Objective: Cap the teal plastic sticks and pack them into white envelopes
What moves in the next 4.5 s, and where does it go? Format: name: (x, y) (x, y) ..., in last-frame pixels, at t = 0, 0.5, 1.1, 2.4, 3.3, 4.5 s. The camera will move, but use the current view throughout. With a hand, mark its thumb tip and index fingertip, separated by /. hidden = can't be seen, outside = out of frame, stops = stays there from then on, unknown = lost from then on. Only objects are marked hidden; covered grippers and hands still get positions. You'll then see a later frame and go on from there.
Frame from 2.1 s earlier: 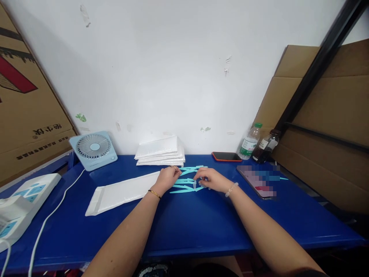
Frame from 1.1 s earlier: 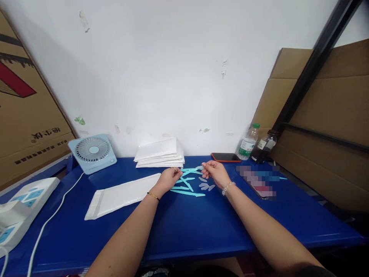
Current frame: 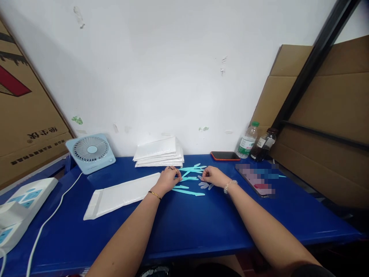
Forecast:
left hand: (181, 178)/(180, 178) (181, 175)/(180, 176) (182, 182)/(180, 177) (183, 175)/(182, 171) (186, 173)/(184, 174) (187, 186)/(186, 187)
right hand: (201, 179)/(205, 179) (200, 175)/(201, 176) (205, 176)/(205, 177) (201, 172)/(198, 169) (203, 164)/(203, 163) (209, 181)/(210, 181)

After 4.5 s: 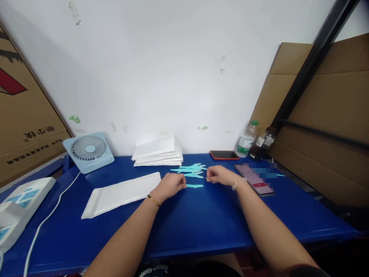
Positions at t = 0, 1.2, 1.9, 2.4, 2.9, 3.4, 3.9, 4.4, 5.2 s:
white padded envelope: (121, 194) (121, 194) (121, 194) (121, 194) (121, 194) (121, 194) (121, 194) (126, 194) (173, 182)
bunch of teal plastic sticks: (190, 170) (190, 170) (189, 177) (193, 186) (208, 199) (234, 238) (270, 266) (243, 211) (242, 224)
left hand: (186, 185)/(184, 186) (185, 179)/(184, 180) (187, 186)/(185, 170) (186, 197)/(184, 172) unknown
right hand: (208, 181)/(209, 180) (198, 181)/(197, 176) (192, 182)/(188, 173) (192, 188)/(189, 179) (195, 190)/(193, 181) (194, 177)/(184, 175) (205, 190)/(200, 191) (209, 175)/(205, 174) (200, 178)/(206, 183)

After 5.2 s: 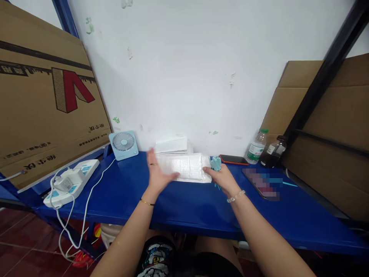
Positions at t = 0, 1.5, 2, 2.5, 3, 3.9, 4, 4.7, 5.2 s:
white padded envelope: (183, 167) (193, 168) (191, 164) (207, 158) (218, 158) stops
white padded envelope: (171, 144) (171, 144) (171, 144) (171, 144) (171, 144) (179, 164) (183, 166) (179, 159) (175, 152)
left hand: (178, 170)/(157, 150) (199, 169)/(198, 154) (191, 162)/(190, 158) (181, 157)/(182, 153) (182, 162)/(181, 161) (164, 156)/(170, 154) (165, 156)/(170, 155) (173, 142)/(170, 141) (173, 134)/(169, 133)
right hand: (205, 167)/(209, 172) (205, 145)/(200, 139) (200, 133)/(200, 128) (220, 141)/(223, 144) (232, 154)/(235, 154) (196, 167)/(194, 163) (197, 172)/(196, 168) (202, 169)/(202, 168) (190, 184)/(189, 172)

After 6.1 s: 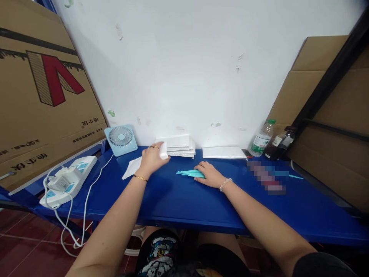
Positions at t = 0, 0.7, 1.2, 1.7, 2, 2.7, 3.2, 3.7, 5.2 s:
white padded envelope: (144, 160) (141, 169) stops
bunch of teal plastic sticks: (191, 174) (201, 179) stops
left hand: (169, 158)/(163, 143) (191, 174)/(192, 174) (194, 172)/(193, 171) (194, 166)/(195, 162) (199, 173)/(198, 172) (193, 162)/(192, 166) (194, 167)/(194, 168) (195, 166)/(194, 168) (198, 174)/(196, 174)
right hand: (196, 179)/(193, 171) (205, 169)/(204, 169) (201, 172)/(203, 172) (212, 166)/(213, 165) (208, 175)/(209, 173) (212, 168)/(214, 167) (215, 179)/(215, 176) (213, 169)/(213, 169) (207, 176)/(207, 174)

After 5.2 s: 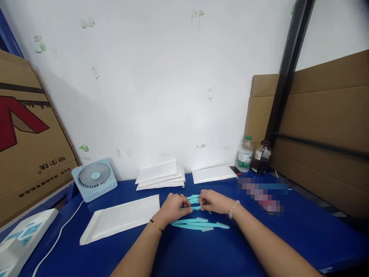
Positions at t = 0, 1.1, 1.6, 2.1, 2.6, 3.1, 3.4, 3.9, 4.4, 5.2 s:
teal plastic stick: (192, 227) (192, 227) (192, 227) (192, 227) (192, 227) (192, 206) (186, 194) (187, 193) (190, 192) (191, 192)
small clear plastic cap: hidden hidden (208, 230) (208, 230) (208, 230) (204, 203) (209, 185) (209, 183) (205, 183) (203, 186)
left hand: (193, 210)/(190, 210) (193, 219)/(191, 218) (183, 202)/(183, 202) (197, 222)/(196, 220) (188, 218)/(187, 209) (190, 211)/(189, 210) (185, 197)/(183, 199) (188, 195)/(185, 197) (187, 192)/(184, 204) (187, 192)/(184, 203)
right hand: (203, 210)/(202, 208) (204, 218)/(203, 214) (211, 198)/(211, 199) (223, 225)/(220, 221) (213, 196)/(212, 196) (205, 207)/(205, 206) (210, 187)/(207, 184) (209, 182)/(211, 184) (210, 179)/(210, 182) (205, 182)/(208, 188)

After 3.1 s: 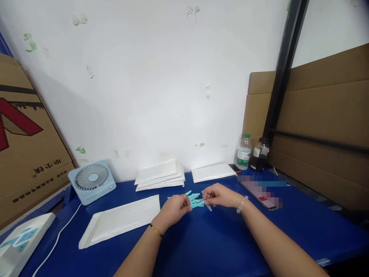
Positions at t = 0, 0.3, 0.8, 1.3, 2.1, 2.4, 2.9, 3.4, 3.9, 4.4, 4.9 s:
teal plastic stick: (192, 205) (185, 193) (187, 192) (190, 191) (191, 191) (193, 203) (193, 221) stops
teal plastic stick: hidden hidden hidden hidden hidden hidden hidden (191, 194) (191, 191) (193, 194) (194, 215)
small clear plastic cap: (204, 201) (208, 183) (208, 181) (205, 181) (203, 184) (204, 201) (207, 223) stops
small clear plastic cap: hidden hidden hidden hidden hidden hidden (205, 195) (205, 187) (207, 185) (201, 189) (206, 216)
left hand: (191, 209)/(189, 209) (185, 196)/(183, 198) (188, 193)/(184, 196) (186, 190)/(184, 203) (186, 191)/(184, 202) (191, 202)/(189, 212) (185, 207)/(186, 204) (185, 196)/(186, 200) (187, 193)/(186, 196) (189, 196)/(189, 199) (186, 205)/(187, 202)
right hand: (205, 205)/(205, 204) (210, 185)/(207, 182) (209, 181)/(211, 183) (209, 177)/(210, 180) (204, 180)/(208, 186) (203, 195)/(209, 200) (209, 205)/(211, 205) (208, 189)/(209, 189) (208, 179)/(210, 183) (202, 184)/(205, 188) (216, 199)/(213, 200)

